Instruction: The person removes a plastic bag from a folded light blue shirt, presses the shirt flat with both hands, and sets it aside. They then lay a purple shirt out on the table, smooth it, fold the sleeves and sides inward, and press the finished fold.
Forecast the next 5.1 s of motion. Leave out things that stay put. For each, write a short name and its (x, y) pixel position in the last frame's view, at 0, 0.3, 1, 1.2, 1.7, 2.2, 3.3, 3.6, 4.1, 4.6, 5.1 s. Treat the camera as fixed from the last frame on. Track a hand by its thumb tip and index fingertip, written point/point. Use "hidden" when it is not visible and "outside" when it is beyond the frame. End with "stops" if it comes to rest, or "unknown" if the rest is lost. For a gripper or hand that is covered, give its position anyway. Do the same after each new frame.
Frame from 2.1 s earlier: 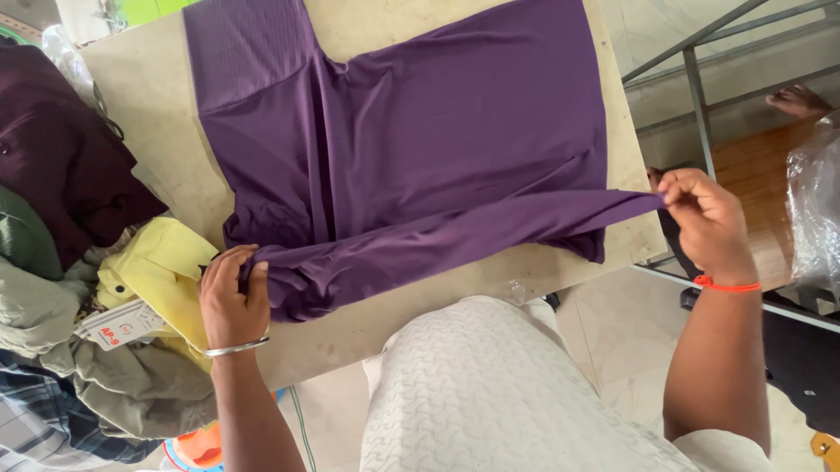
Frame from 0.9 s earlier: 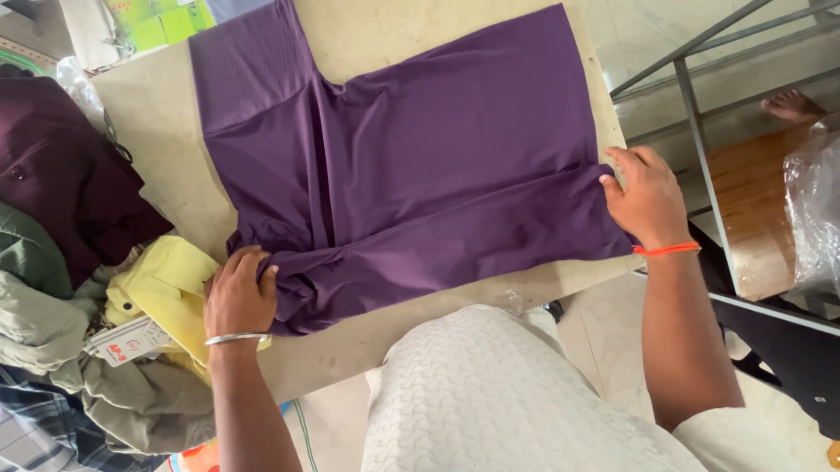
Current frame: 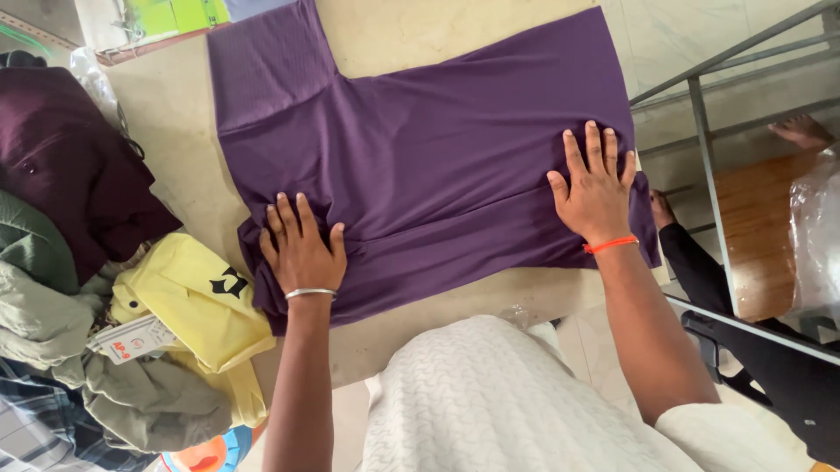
purple shirt: (427, 184) (423, 178) (424, 186) (427, 186) (421, 187) (414, 183) (437, 220) (439, 222) (440, 226) (439, 210) (443, 202)
left hand: (338, 225)/(299, 197) (379, 229)/(350, 194) (383, 230)/(355, 193) (383, 229)/(356, 193) (273, 153)/(252, 133) (236, 93)/(213, 83) (235, 257)/(234, 254) (239, 264)/(238, 260) (356, 252)/(345, 209) (422, 213)/(398, 173) (422, 213)/(397, 173)
right hand: (550, 171)/(569, 133) (510, 183)/(524, 143) (511, 187)/(526, 145) (512, 187)/(527, 146) (526, 157)/(536, 113) (528, 67)/(534, 16) (619, 170)/(605, 167) (623, 177)/(613, 173) (629, 180)/(615, 175) (547, 180)/(573, 146) (548, 156)/(563, 117)

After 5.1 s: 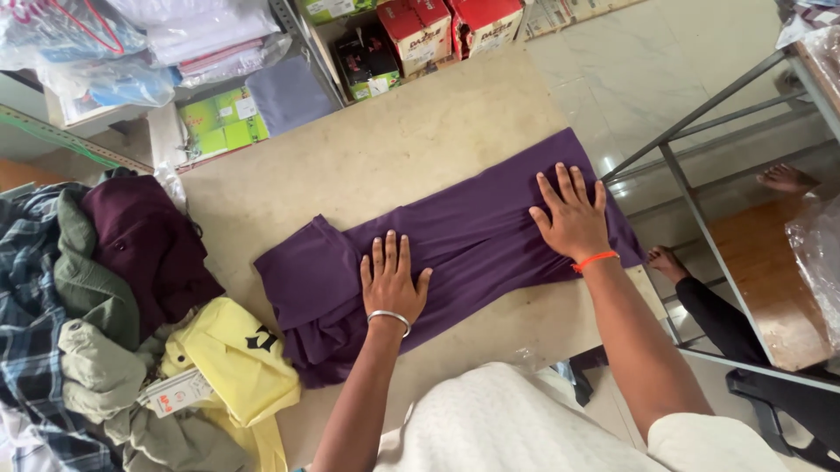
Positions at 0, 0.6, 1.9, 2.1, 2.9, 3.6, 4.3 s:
purple shirt: (446, 258) (458, 256) (459, 253) (462, 247) (458, 263) (453, 257) (445, 245)
left hand: (426, 268)/(401, 235) (297, 268)/(276, 266) (367, 307)/(349, 253) (285, 296)/(285, 241) (296, 315)/(297, 308) (312, 321)/(313, 315) (362, 265)/(329, 243)
right hand: (534, 208)/(541, 175) (537, 204)/(545, 171) (410, 282)/(382, 276) (415, 288)/(373, 291) (444, 226)/(413, 203) (447, 244)/(429, 217) (399, 246)/(392, 215)

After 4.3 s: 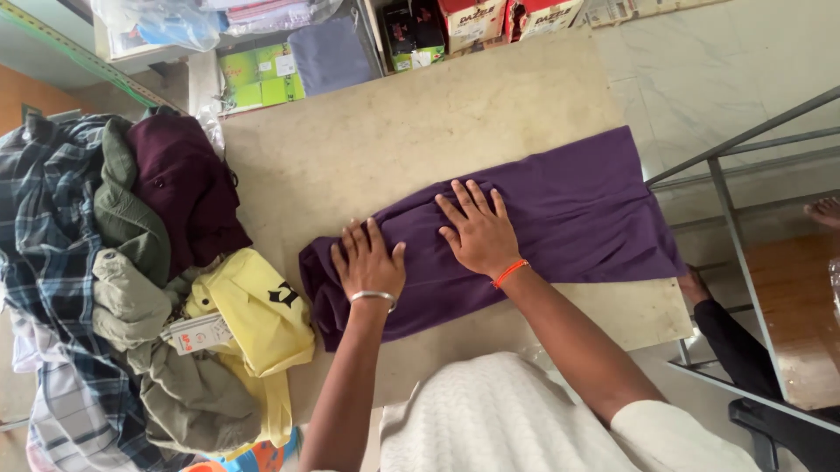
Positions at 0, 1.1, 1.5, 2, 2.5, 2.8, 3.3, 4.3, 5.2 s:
purple shirt: (486, 236) (437, 226) (443, 213) (465, 211) (480, 221) (484, 220) (484, 217) (504, 201) (487, 201)
left hand: (401, 245)/(370, 218) (342, 202)/(314, 167) (350, 182)/(323, 144) (559, 335)/(582, 287) (560, 333)/(564, 325) (569, 324)/(575, 310) (566, 298)/(566, 296) (532, 460)/(536, 442) unknown
right hand: (441, 231)/(438, 198) (593, 194)/(623, 159) (598, 206)/(610, 193) (632, 214)/(643, 213) (639, 240)/(642, 238) (634, 237)/(636, 232) (600, 282)/(610, 269) (579, 320)/(611, 269) (609, 321)/(612, 317)

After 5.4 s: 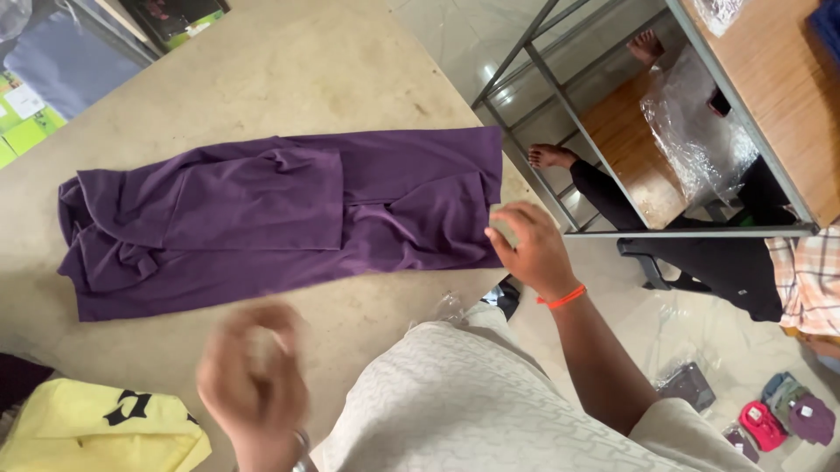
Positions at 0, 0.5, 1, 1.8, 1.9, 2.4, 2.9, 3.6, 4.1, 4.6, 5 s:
purple shirt: (291, 214) (300, 210) (305, 199) (288, 200) (288, 202) (286, 210) (284, 202) (284, 197) (283, 243) (259, 279) (277, 255)
left hand: (272, 347)/(271, 355) (214, 276)/(147, 301) (193, 226)/(130, 231) (440, 296)/(439, 256) (435, 284)/(438, 263) (427, 277)/(429, 265) (428, 258)/(424, 247) (448, 261)/(446, 246) (392, 362)/(398, 340) (327, 389)/(333, 364) (262, 289)/(273, 290)
right hand: (484, 235)/(492, 222) (462, 165)/(483, 118) (475, 179)/(482, 162) (461, 202)/(457, 148) (462, 202)/(455, 151) (464, 216)/(453, 165) (466, 205)/(459, 160) (465, 207)/(460, 159) (460, 293)/(443, 241) (401, 307)/(382, 275) (331, 224)/(332, 213)

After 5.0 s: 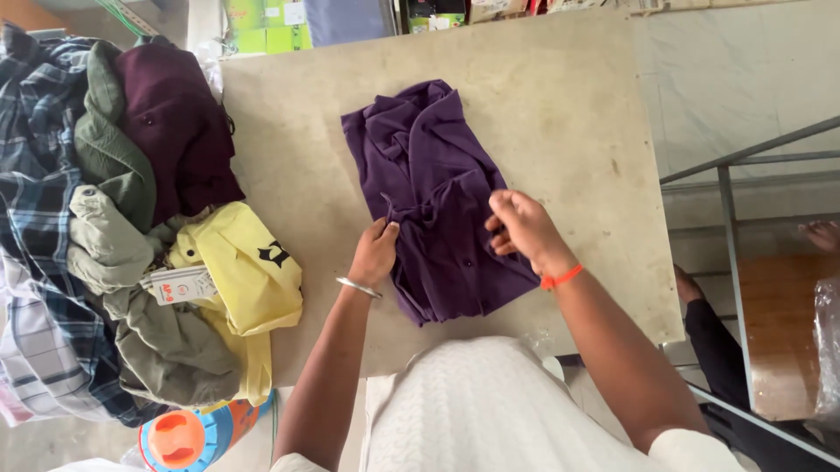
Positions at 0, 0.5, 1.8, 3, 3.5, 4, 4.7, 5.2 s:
purple shirt: (433, 203) (436, 206) (436, 209) (440, 207) (436, 213) (435, 202) (439, 206) (466, 222)
left hand: (395, 223)/(399, 229) (404, 257)/(391, 229) (394, 231)/(394, 222) (435, 298)/(408, 277) (393, 243)/(386, 237) (442, 247)/(425, 213) (465, 262)/(443, 219) (481, 288)/(470, 241)
right hand: (493, 204)/(491, 197) (495, 226)/(498, 202) (490, 209)/(492, 200) (479, 229)/(485, 223) (474, 225)/(475, 204) (452, 255)/(443, 221) (494, 256)/(519, 220) (519, 299)/(532, 272)

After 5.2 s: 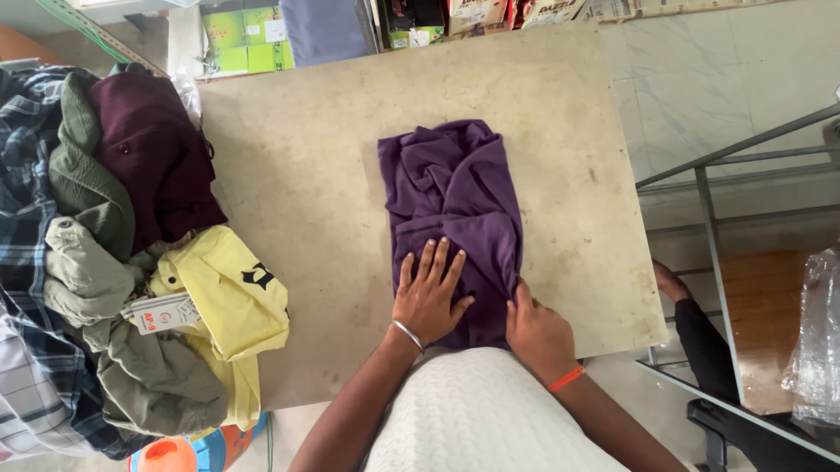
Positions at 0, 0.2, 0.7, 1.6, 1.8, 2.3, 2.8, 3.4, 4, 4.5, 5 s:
purple shirt: (453, 229) (455, 236) (457, 227) (453, 224) (452, 230) (461, 231) (460, 227) (461, 232) (460, 234) (463, 240) (470, 273)
left hand: (470, 294)/(457, 248) (463, 277)/(452, 234) (457, 226)/(439, 187) (458, 222)/(440, 183) (456, 230)/(439, 186) (472, 311)/(450, 263) (472, 324)/(450, 266) (419, 338)/(423, 312) (409, 334)/(419, 316) (414, 345)/(419, 330) (413, 368)/(421, 338)
right hand: (508, 303)/(520, 276) (496, 278)/(519, 238) (475, 223)/(483, 185) (459, 239)/(467, 201) (457, 253)/(471, 210) (467, 349)/(474, 278) (476, 348)/(481, 277) (512, 351)/(507, 316) (527, 341)/(513, 320) (534, 345)/(525, 329) (572, 366)/(554, 349)

